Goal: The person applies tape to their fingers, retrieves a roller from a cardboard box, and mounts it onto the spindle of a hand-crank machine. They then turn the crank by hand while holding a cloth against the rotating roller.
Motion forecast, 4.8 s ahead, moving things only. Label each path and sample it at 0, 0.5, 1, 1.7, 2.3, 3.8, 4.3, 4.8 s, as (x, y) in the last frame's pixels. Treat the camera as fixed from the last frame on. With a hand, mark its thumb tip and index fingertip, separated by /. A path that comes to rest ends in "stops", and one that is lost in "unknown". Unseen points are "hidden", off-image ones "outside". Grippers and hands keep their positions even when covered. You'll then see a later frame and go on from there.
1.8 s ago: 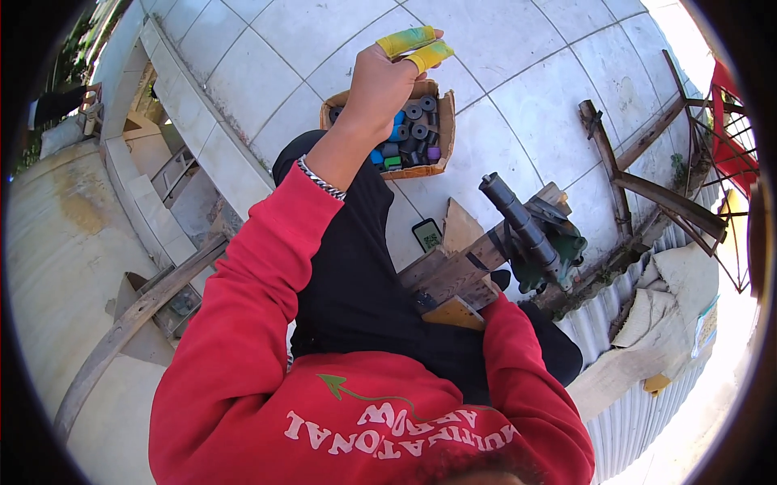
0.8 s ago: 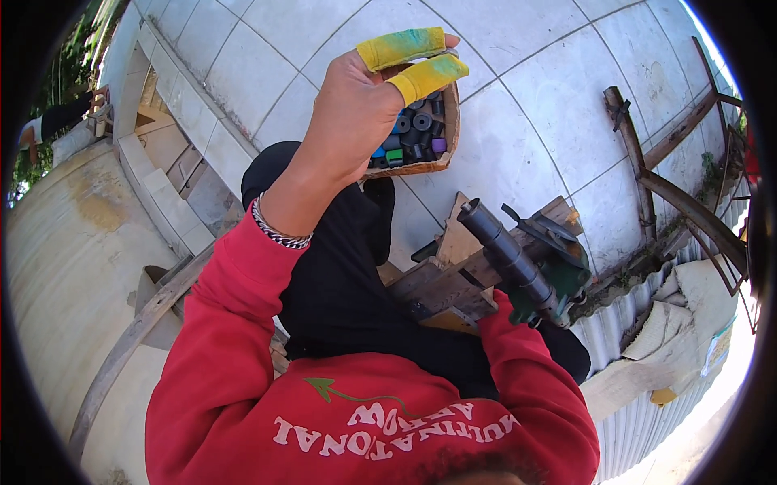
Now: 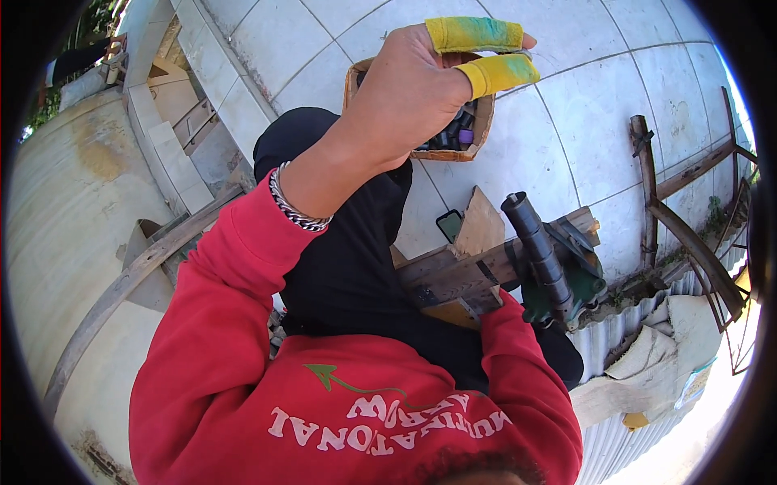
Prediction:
left hand: (516, 70)/(528, 53) (525, 84)/(537, 60) (517, 62)/(546, 38) (497, 169)/(514, 152) (501, 188)/(519, 166) (473, 143)/(512, 144) (475, 137)/(516, 141) (477, 137)/(516, 141)
right hand: (473, 253)/(482, 250) (479, 252)/(488, 249) (500, 277)/(510, 267) (508, 286)/(518, 271) (497, 336)/(501, 321) (518, 189)/(516, 174) (514, 194)/(516, 182) (514, 188)/(518, 180)

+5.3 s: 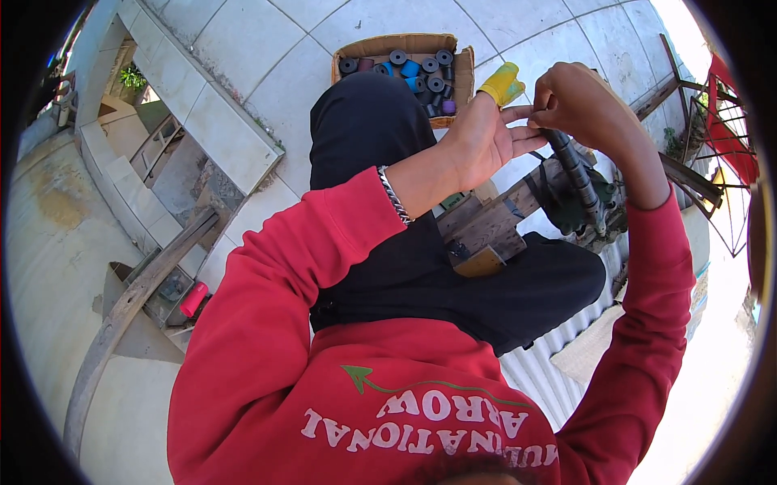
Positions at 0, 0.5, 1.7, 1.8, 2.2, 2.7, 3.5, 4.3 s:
left hand: (501, 77)/(527, 88) (502, 75)/(527, 91) (505, 88)/(522, 96) (504, 91)/(523, 96) (504, 95)/(524, 95) (498, 91)/(521, 97) stops
right hand: (540, 119)/(546, 110) (533, 115)/(549, 111) (530, 117)/(537, 105) (528, 116)/(533, 101) (526, 113)/(540, 102) (521, 111)/(532, 103) (522, 86)/(538, 98) (528, 85)/(543, 105)

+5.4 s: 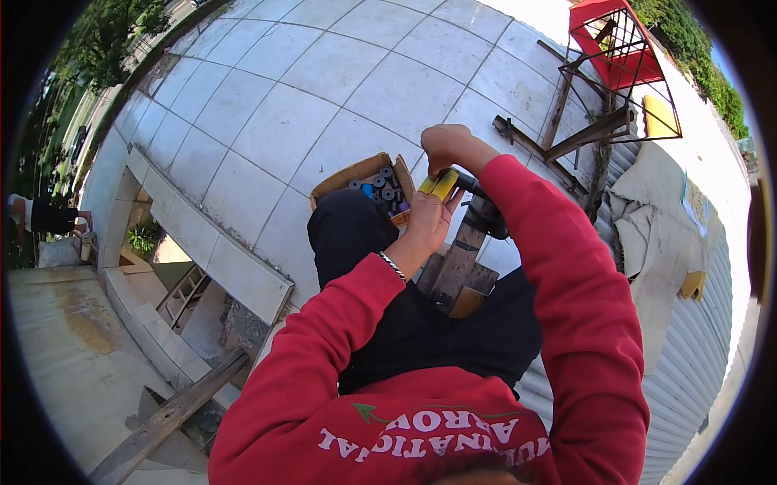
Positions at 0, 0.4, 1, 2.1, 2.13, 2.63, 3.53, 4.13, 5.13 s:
blue thread spool: hidden hidden hidden (372, 204) (372, 204) (372, 204) (372, 204) (354, 169) (332, 147)
cardboard box of spools: (363, 190) (363, 190) (363, 190) (363, 190) (363, 190) (352, 166) stops
left hand: (445, 182)/(443, 170) (445, 184)/(443, 171) (443, 187)/(442, 170) (333, 229)/(328, 213) (335, 231)/(330, 216) (344, 222)/(341, 214) (347, 184)/(348, 168) (356, 176)/(348, 163) (319, 155)/(322, 137)
right hand: (436, 172)/(439, 160) (431, 177)/(440, 167) (431, 176)/(441, 162) (467, 289)/(467, 280) (469, 288)/(469, 279) (471, 282)/(473, 276) (469, 280)/(475, 274) (467, 284)/(473, 277) (336, 165)/(342, 137)

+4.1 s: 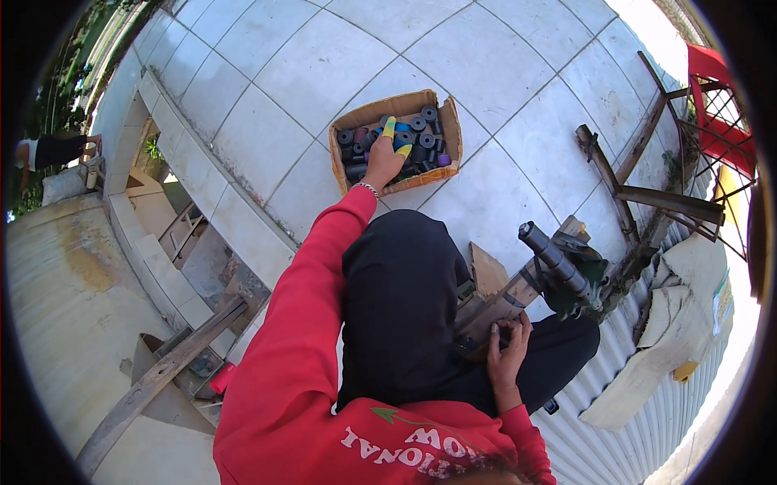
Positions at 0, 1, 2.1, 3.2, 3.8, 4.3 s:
blue thread spool: (402, 139) (384, 147) (514, 322) (492, 325) (473, 276) (501, 156)
left hand: (402, 149)/(395, 130) (361, 150)/(370, 115) (498, 346)/(520, 307) (483, 346)/(502, 314) (466, 297)/(468, 269) (475, 177)/(483, 149)
right hand: (497, 329)/(506, 324) (385, 175)/(402, 130) (522, 336)/(516, 313) (500, 342)/(507, 337) (548, 313)/(550, 315) (533, 291)/(535, 285)

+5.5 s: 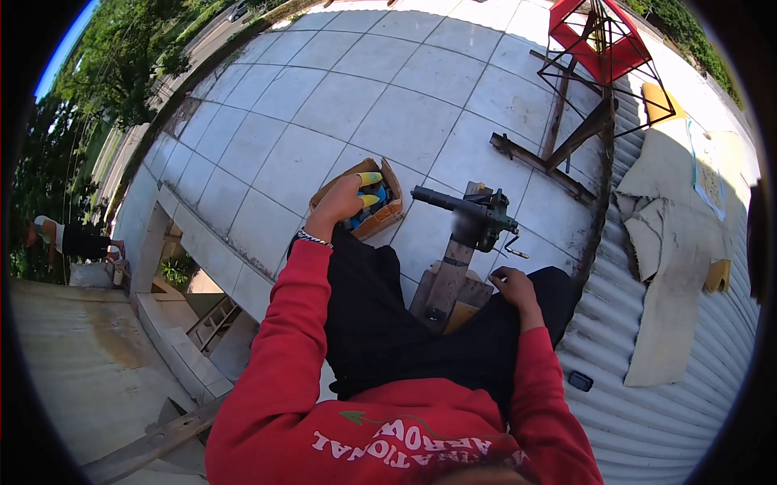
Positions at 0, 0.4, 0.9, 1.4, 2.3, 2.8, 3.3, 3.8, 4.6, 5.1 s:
blue thread spool: (375, 192) (373, 187) (415, 244) (401, 246) (398, 240) (400, 243) (405, 249) (404, 246) (410, 198) (410, 198)
left hand: (369, 198)/(373, 179) (372, 196)/(373, 176) (406, 256)/(409, 224) (396, 260)/(398, 232) (398, 250)/(394, 225) (389, 243)/(396, 233) (398, 246)/(407, 242) (398, 243)/(401, 238) (391, 219)/(395, 202) (414, 251)/(420, 222)
right hand: (492, 278)/(496, 277) (492, 278)/(495, 278) (436, 267)/(437, 252) (412, 251)/(412, 241) (408, 239)/(410, 236) (409, 239)/(412, 238) (410, 240)/(414, 240) (406, 252)/(411, 250) (409, 249)/(410, 247) (426, 245)/(428, 243)

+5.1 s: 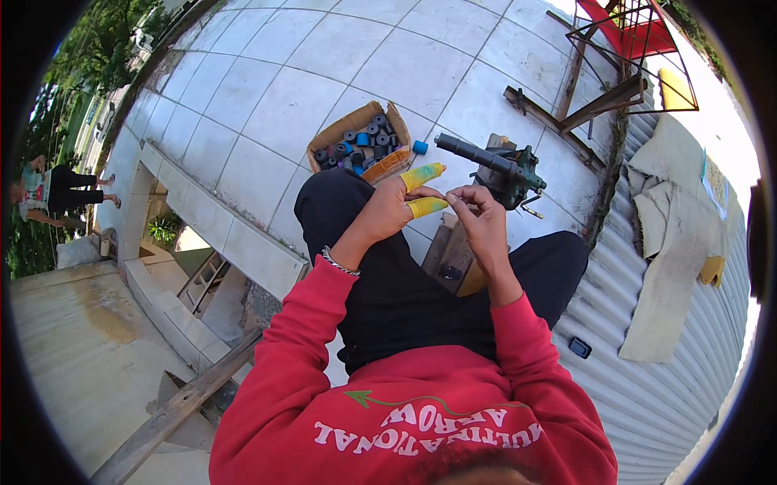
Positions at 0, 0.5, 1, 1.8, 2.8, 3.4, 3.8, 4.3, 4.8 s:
left hand: (439, 205)/(444, 174) (446, 203)/(452, 171) (463, 176)/(471, 143) (476, 142)/(492, 133) (461, 188)/(453, 165) (472, 179)/(467, 146) (476, 175)/(471, 144) (465, 173)/(472, 147) (454, 174)/(470, 161)
right hand: (450, 199)/(451, 197) (457, 193)/(455, 191) (462, 190)/(454, 178) (478, 176)/(476, 174) (476, 184)/(477, 175) (473, 183)/(476, 176) (479, 181)/(477, 177) (476, 174)/(469, 174) (478, 179)/(472, 179)

